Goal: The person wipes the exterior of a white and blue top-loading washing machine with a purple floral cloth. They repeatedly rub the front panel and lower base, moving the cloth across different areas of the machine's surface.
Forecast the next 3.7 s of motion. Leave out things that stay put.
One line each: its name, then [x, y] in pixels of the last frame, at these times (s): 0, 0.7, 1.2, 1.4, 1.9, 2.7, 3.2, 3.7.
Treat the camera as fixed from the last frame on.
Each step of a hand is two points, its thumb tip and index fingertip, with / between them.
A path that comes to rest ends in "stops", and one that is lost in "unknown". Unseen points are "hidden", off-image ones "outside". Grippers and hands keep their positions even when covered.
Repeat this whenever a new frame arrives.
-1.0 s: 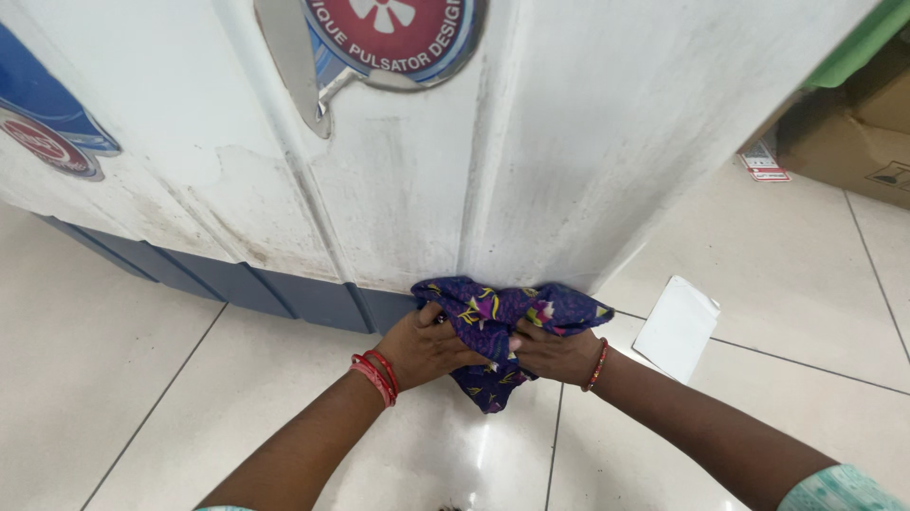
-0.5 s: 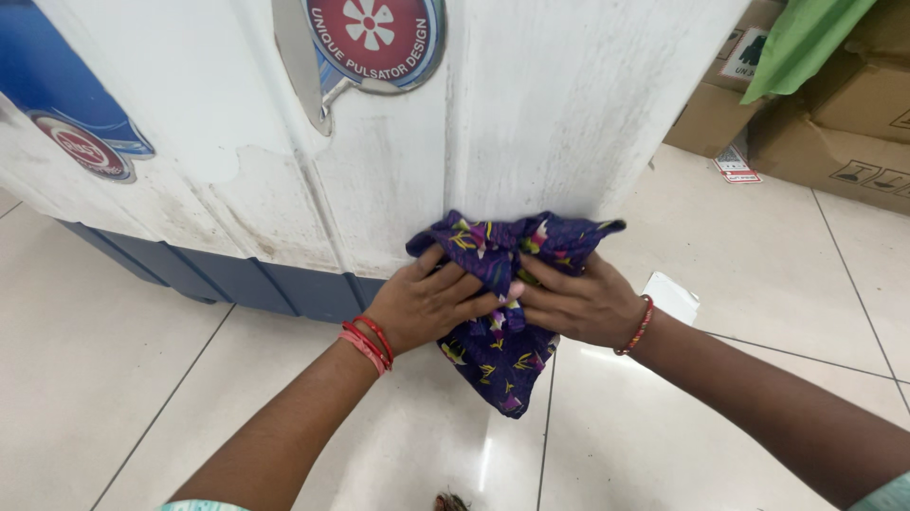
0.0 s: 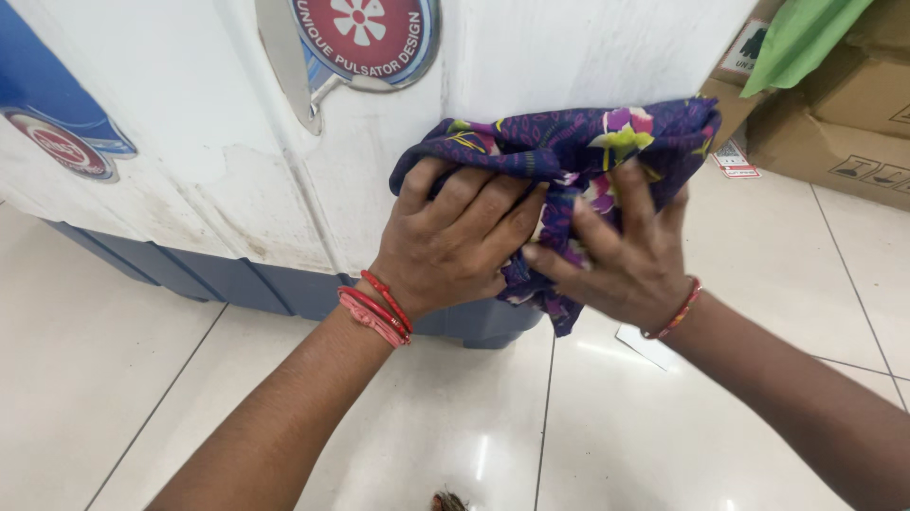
purple floral cloth: [557, 177] [514, 320] [519, 279] [544, 218] outside outside outside outside
left hand: [518, 228]/[542, 189] [489, 330]/[509, 329] [482, 310]/[506, 295] [497, 254]/[528, 233] [648, 3]/outside outside outside outside
right hand: [531, 261]/[509, 247] [523, 335]/[503, 327] [533, 309]/[504, 323] [545, 277]/[521, 275] [662, 9]/outside outside [719, 13]/outside outside

